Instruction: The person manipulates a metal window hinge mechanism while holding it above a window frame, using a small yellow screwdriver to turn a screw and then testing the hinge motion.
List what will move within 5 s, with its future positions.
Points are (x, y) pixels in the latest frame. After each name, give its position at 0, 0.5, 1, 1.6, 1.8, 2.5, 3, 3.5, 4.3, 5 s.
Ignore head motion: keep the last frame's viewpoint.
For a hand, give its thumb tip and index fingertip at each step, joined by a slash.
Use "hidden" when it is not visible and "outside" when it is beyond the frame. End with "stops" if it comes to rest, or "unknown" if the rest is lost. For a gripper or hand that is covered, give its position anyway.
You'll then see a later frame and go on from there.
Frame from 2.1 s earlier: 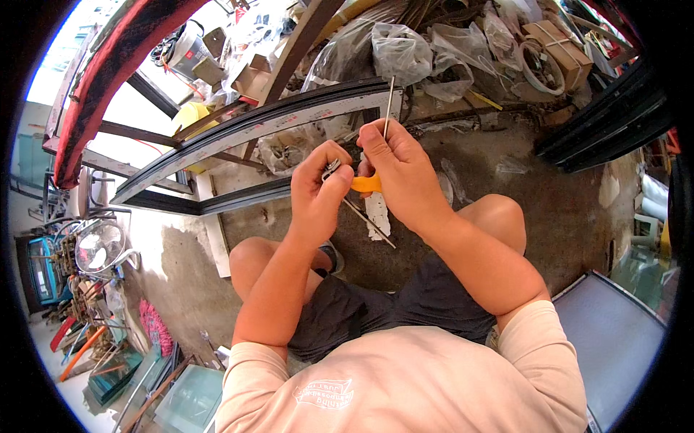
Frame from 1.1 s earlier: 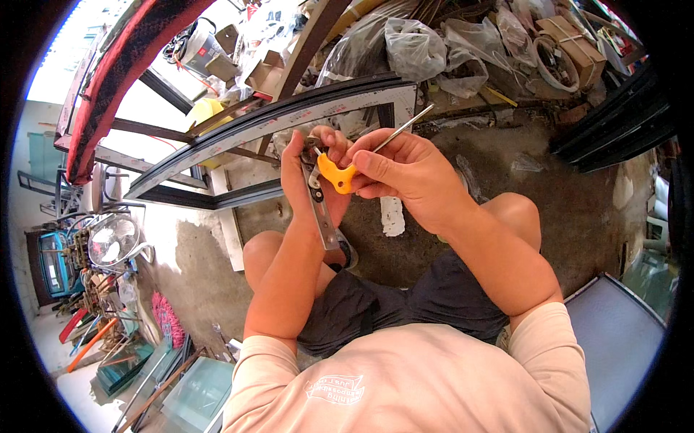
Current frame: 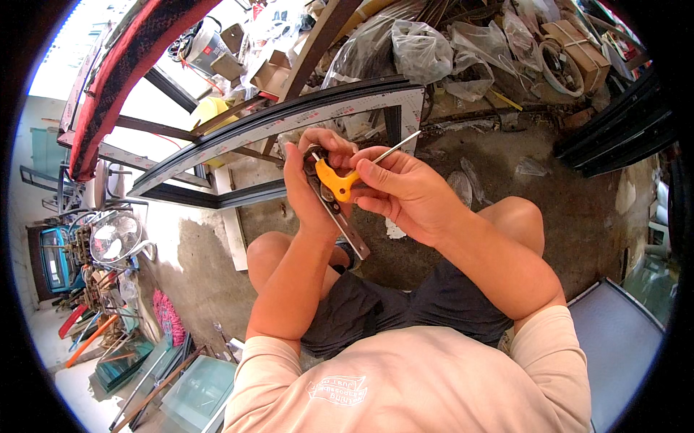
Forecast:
metal window hinge: (329, 197) (333, 204) (331, 184) (349, 185) (344, 176) (344, 174) (365, 186) (369, 203) (369, 200) (377, 201)
yellow T-handle hex screwdriver: (340, 183) (343, 186) (358, 191) (378, 176) (381, 167) (379, 171) hidden hidden hidden (394, 183)
left hand: (283, 141)/(328, 150) (281, 148)/(329, 151) (336, 173)/(339, 157) (382, 176)/(356, 160) (370, 163)/(353, 158) (361, 166)/(346, 168) (381, 182)/(370, 170) (384, 190)/(376, 172) (382, 180)/(367, 167) (403, 191)/(372, 157)
right hand: (369, 158)/(356, 161) (366, 165)/(357, 164) (368, 174)/(364, 165) (374, 180)/(376, 175) (375, 174)/(372, 167) (375, 192)/(389, 162) (388, 199)/(389, 175) (394, 195)/(396, 181) unknown

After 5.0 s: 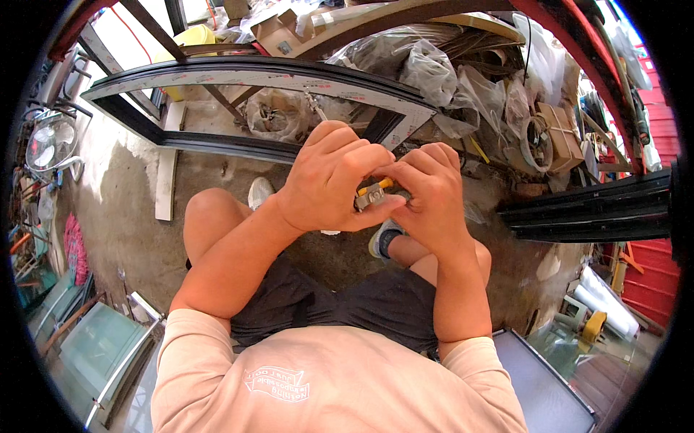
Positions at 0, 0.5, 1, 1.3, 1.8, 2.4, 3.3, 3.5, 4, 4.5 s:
metal window hinge: (371, 198) (371, 199) (372, 201) (373, 201) (369, 198) (361, 185) (368, 203) (369, 206) (368, 204) (366, 193)
left hand: (394, 197)/(391, 155) (399, 197)/(392, 160) (397, 195)/(393, 162) (396, 195)/(396, 163) (395, 192)/(393, 157) (384, 185)/(379, 142) (395, 200)/(394, 165) (395, 200)/(396, 169) (396, 200)/(396, 168) (391, 197)/(393, 156)

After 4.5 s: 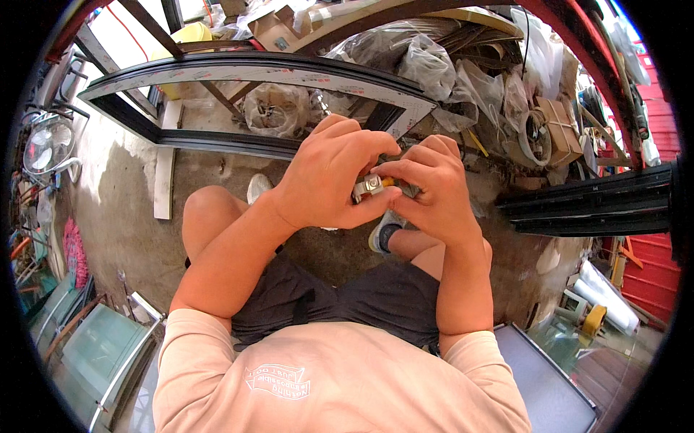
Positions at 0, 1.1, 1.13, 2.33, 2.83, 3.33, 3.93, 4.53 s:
metal window hinge: (368, 186) (361, 160) (360, 160) (324, 124) (315, 121) (312, 121) (305, 126) (311, 128)
yellow T-handle hex screwdriver: (387, 182) (378, 176) (378, 176) (384, 171) stops
left hand: (393, 190)/(395, 149) (396, 165)/(384, 133) (396, 164)/(383, 133) (293, 70)/(352, 101) (288, 69)/(347, 99) (293, 72)/(352, 99) (289, 79)/(351, 98) (287, 77)/(353, 102)
right hand: (382, 196)/(385, 173) (383, 187)/(401, 164) (383, 187)/(400, 164) (389, 183)/(406, 162) (386, 185)/(406, 161) (388, 185)/(406, 161) (384, 183)/(402, 161) (386, 177)/(401, 156)

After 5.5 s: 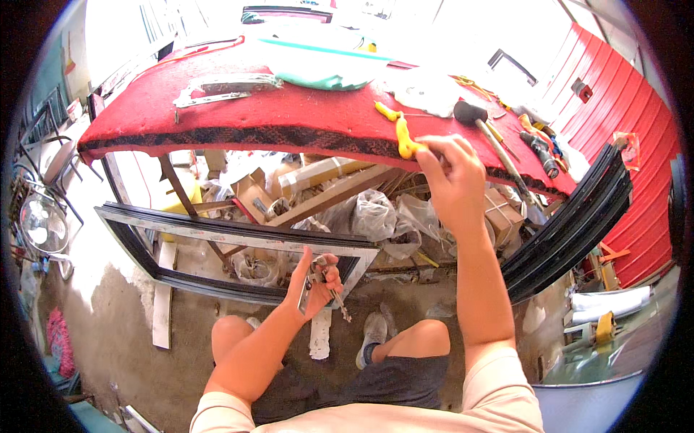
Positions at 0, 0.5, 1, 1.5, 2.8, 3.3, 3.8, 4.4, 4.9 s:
metal window hinge: (316, 279) (305, 273) (308, 289) (322, 289) (345, 253) (347, 257) (344, 254) (342, 254) (357, 259)
yellow T-handle hex screwdriver: (407, 143) (366, 112) stops
left hand: (306, 249)/(334, 260) (293, 247)/(323, 258) (289, 250)/(312, 263) (311, 257)/(318, 268) (331, 272)/(337, 267) (329, 272)/(341, 269) (336, 282)/(338, 266) (336, 284)/(337, 266) (344, 284)/(346, 266)
right hand: (421, 154)/(425, 146) (389, 113)/(392, 104) (324, 295)/(323, 286) (333, 304)/(330, 297) (398, 254)/(388, 259) (405, 257)/(388, 260) (400, 261)/(385, 262) (399, 262)/(387, 263) (393, 264)/(387, 268)

